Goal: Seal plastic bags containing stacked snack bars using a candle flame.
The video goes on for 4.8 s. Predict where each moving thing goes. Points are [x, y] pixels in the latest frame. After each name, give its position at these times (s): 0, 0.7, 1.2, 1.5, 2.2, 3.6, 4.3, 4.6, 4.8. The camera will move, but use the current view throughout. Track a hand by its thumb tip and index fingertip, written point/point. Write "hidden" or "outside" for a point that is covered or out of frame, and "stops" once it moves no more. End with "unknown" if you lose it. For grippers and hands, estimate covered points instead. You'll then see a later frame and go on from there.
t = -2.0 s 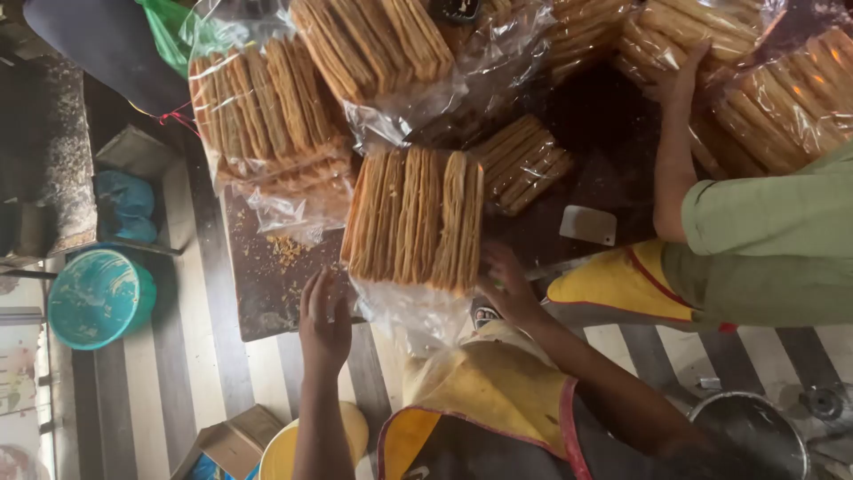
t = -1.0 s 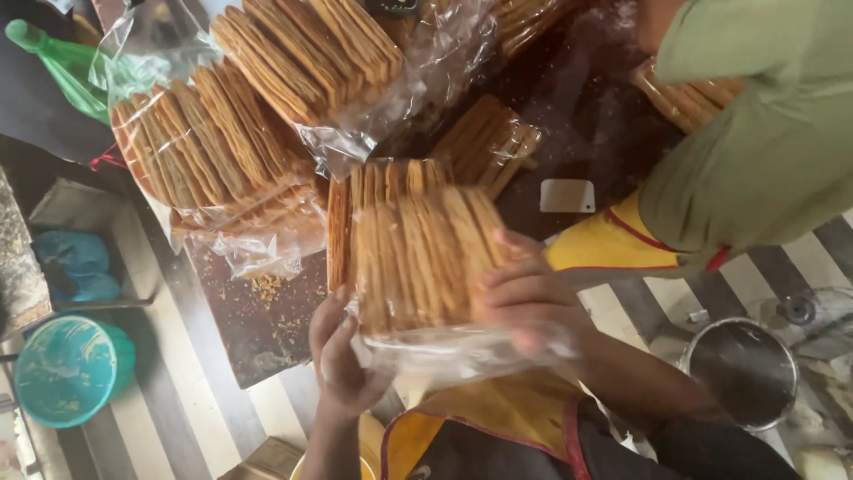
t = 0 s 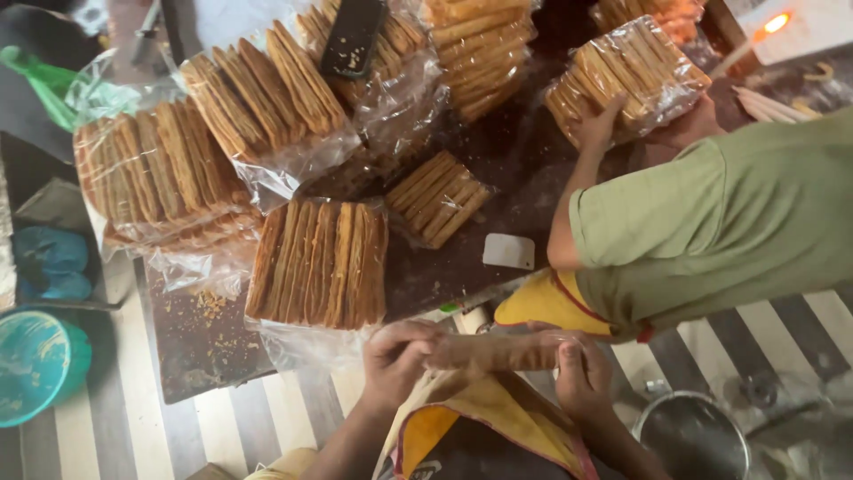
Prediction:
clear bag of snack bars: [496, 352] [452, 327] [468, 328] [479, 325] [468, 330] [457, 290] [455, 318] [464, 322] [467, 329]
left hand: [436, 351]/[435, 346] [424, 310]/[433, 301] [458, 330]/[455, 307] [458, 328]/[457, 318] [460, 299]/[465, 308] [449, 229]/[443, 230] [441, 277]/[440, 281] [447, 289]/[445, 294] [448, 301]/[446, 306]
right hand: [568, 339]/[546, 337] [464, 335]/[459, 299] [472, 318]/[469, 313] [491, 315]/[489, 299] [481, 320]/[487, 303] [484, 235]/[476, 243] [479, 277]/[473, 281] [485, 285]/[482, 290] [485, 293]/[483, 299]

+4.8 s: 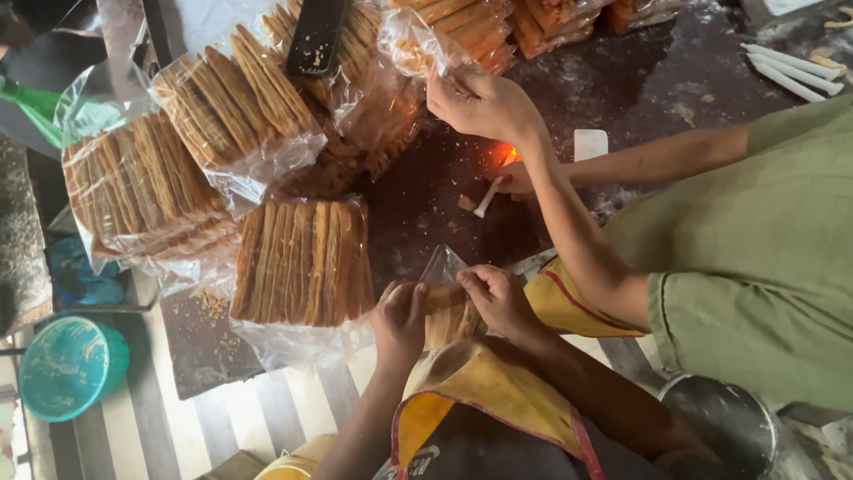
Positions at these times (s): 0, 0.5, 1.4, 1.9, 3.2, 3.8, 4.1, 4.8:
clear bag of snack bars: [448, 312] [439, 314] [476, 278] [485, 274] [311, 300] [207, 342] stops
clear bag of snack bars: [304, 264] [304, 264] [304, 264] [304, 264] [304, 264] [304, 264] [300, 278] [411, 374]
left hand: [421, 286]/[421, 291] [410, 291]/[411, 295] [468, 219]/[468, 224] [477, 210]/[475, 216] [275, 385]/[220, 359] [204, 379]/[174, 379] [233, 378]/[176, 346] [378, 379]/[385, 372]
right hand: [462, 276]/[462, 281] [449, 278]/[452, 281] [506, 225]/[497, 238] [513, 219]/[507, 232] [461, 292]/[452, 285] [311, 339]/[299, 337] [321, 345]/[316, 340] [416, 405]/[423, 398]

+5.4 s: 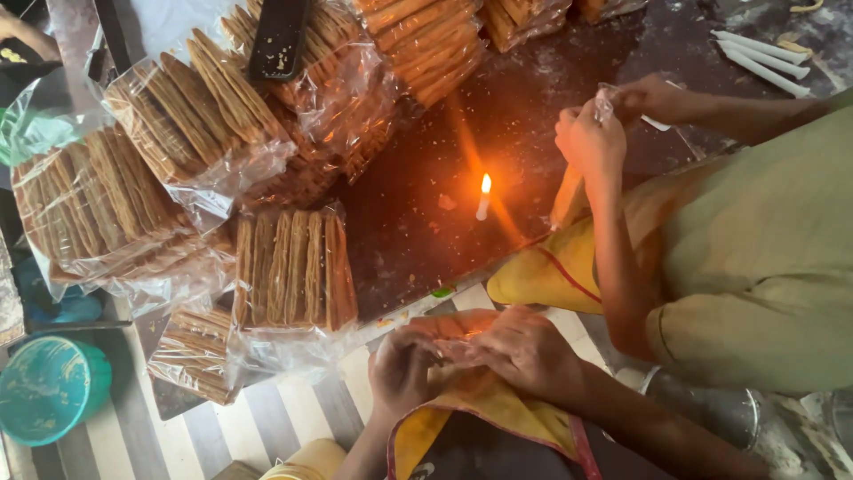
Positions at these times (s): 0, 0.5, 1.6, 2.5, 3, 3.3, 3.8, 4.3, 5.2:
clear bag of snack bars: [456, 340] [478, 351] [452, 309] [442, 274] [446, 266] [450, 264] [428, 259] [423, 277] [95, 430]
left hand: [439, 349]/[434, 345] [475, 355]/[476, 329] [439, 265]/[448, 271] [441, 220]/[442, 218] [458, 205]/[455, 204] [457, 204]/[456, 205] [414, 255]/[407, 259] [425, 281]/[377, 267] [76, 467]/[43, 473]
right hand: [475, 353]/[478, 342] [487, 329]/[488, 324] [453, 298]/[452, 290] [471, 230]/[460, 238] [485, 218]/[477, 229] [485, 214]/[479, 223] [444, 252]/[439, 254] [449, 296]/[454, 299] [289, 371]/[270, 357]

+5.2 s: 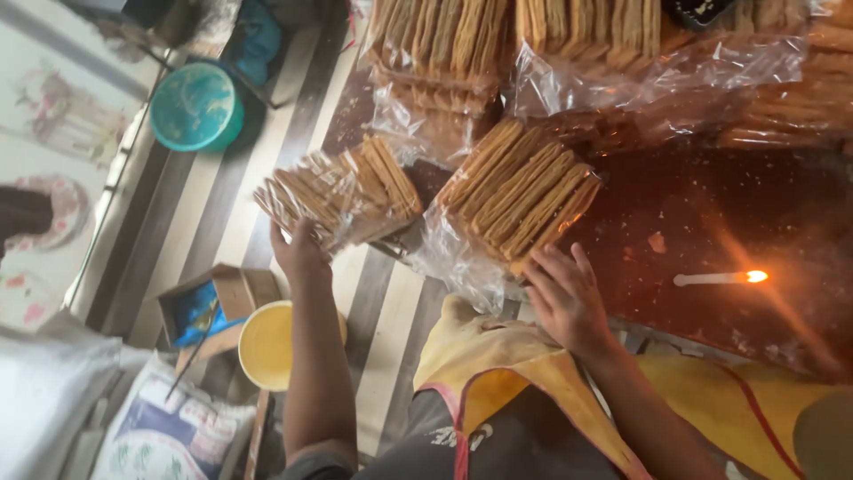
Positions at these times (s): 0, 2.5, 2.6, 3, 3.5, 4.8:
clear bag of snack bars: [317, 200] [374, 187] stops
clear bag of snack bars: [516, 192] [633, 324] [643, 321] [642, 343] [674, 321] [605, 266]
left hand: [308, 219]/[281, 203] [692, 318]/[689, 324] [687, 311]/[682, 326] [715, 331]/[712, 328] [763, 286]/[745, 289] [610, 262]/[565, 226]
right hand: [526, 288]/[526, 265] [795, 303]/[801, 283] [695, 313]/[720, 283] [710, 359]/[702, 344] [799, 307]/[779, 311] [726, 313]/[725, 308]

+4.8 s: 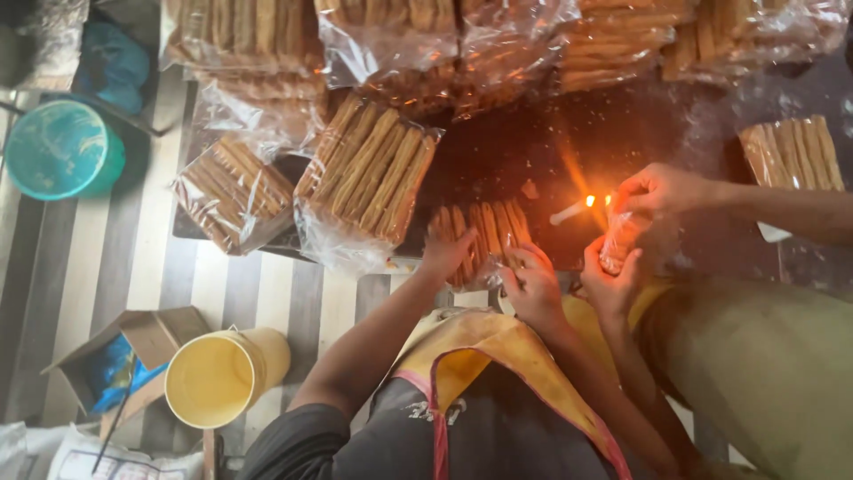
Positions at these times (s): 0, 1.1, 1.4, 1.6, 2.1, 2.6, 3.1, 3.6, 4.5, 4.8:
clear bag of snack bars: [482, 240] [225, 192] [238, 207] stops
clear bag of snack bars: [367, 169] [367, 169] [409, 248] [457, 280] [497, 304] [513, 304] [524, 299] [516, 309] [527, 283] [521, 283]
left hand: [475, 235]/[434, 210] [216, 225]/[183, 206] [316, 259]/[295, 186] [387, 265]/[402, 260] [494, 282]/[501, 277] [522, 286]/[522, 279] [522, 290]/[525, 284] [522, 280]/[524, 287] [554, 225]/[546, 224] [548, 222]/[539, 220]
right hand: [572, 261]/[570, 256] [354, 248]/[350, 244] [433, 232]/[420, 226] [510, 265]/[503, 254] [526, 311]/[534, 282] [546, 314]/[537, 312] [567, 304]/[585, 269] [536, 305]/[538, 293] [583, 238]/[576, 242] [572, 237]/[570, 246]

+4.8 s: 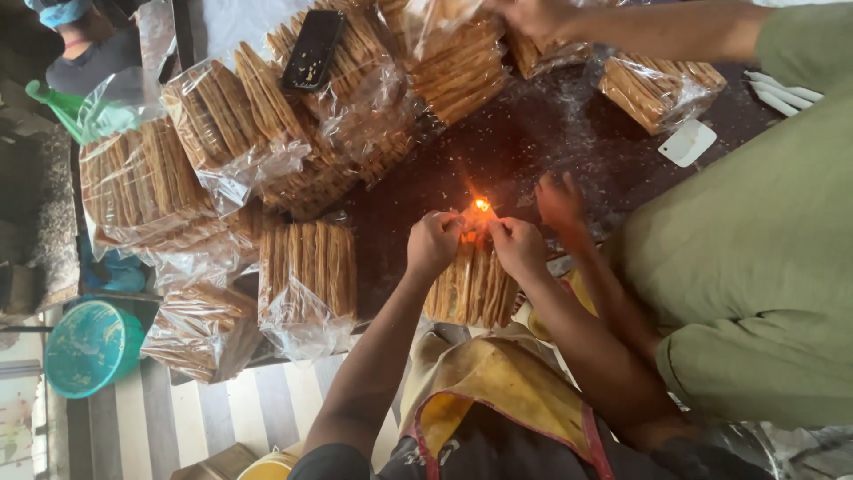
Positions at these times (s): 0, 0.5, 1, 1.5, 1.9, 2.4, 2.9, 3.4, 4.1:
clear bag of snack bars: [472, 280] [419, 258] [435, 276] [165, 332] stops
clear bag of snack bars: [307, 275] [307, 275] [307, 275] [307, 275] [307, 275] [335, 307] [421, 320] [450, 307] [415, 314]
left hand: [460, 218]/[455, 219] [417, 276]/[406, 279] [425, 296]/[403, 283] [154, 370]/[129, 375] [185, 360]/[155, 356] [251, 323]/[248, 311] [379, 313]/[378, 303] [405, 320]/[407, 308] [375, 282]/[385, 297]
right hand: [490, 221]/[495, 229] [434, 267]/[445, 275] [470, 288]/[465, 292] [340, 322]/[325, 300] [314, 330]/[302, 329] [337, 280]/[319, 271] [364, 348]/[366, 336] [436, 303]/[438, 303] [395, 304]/[397, 279]

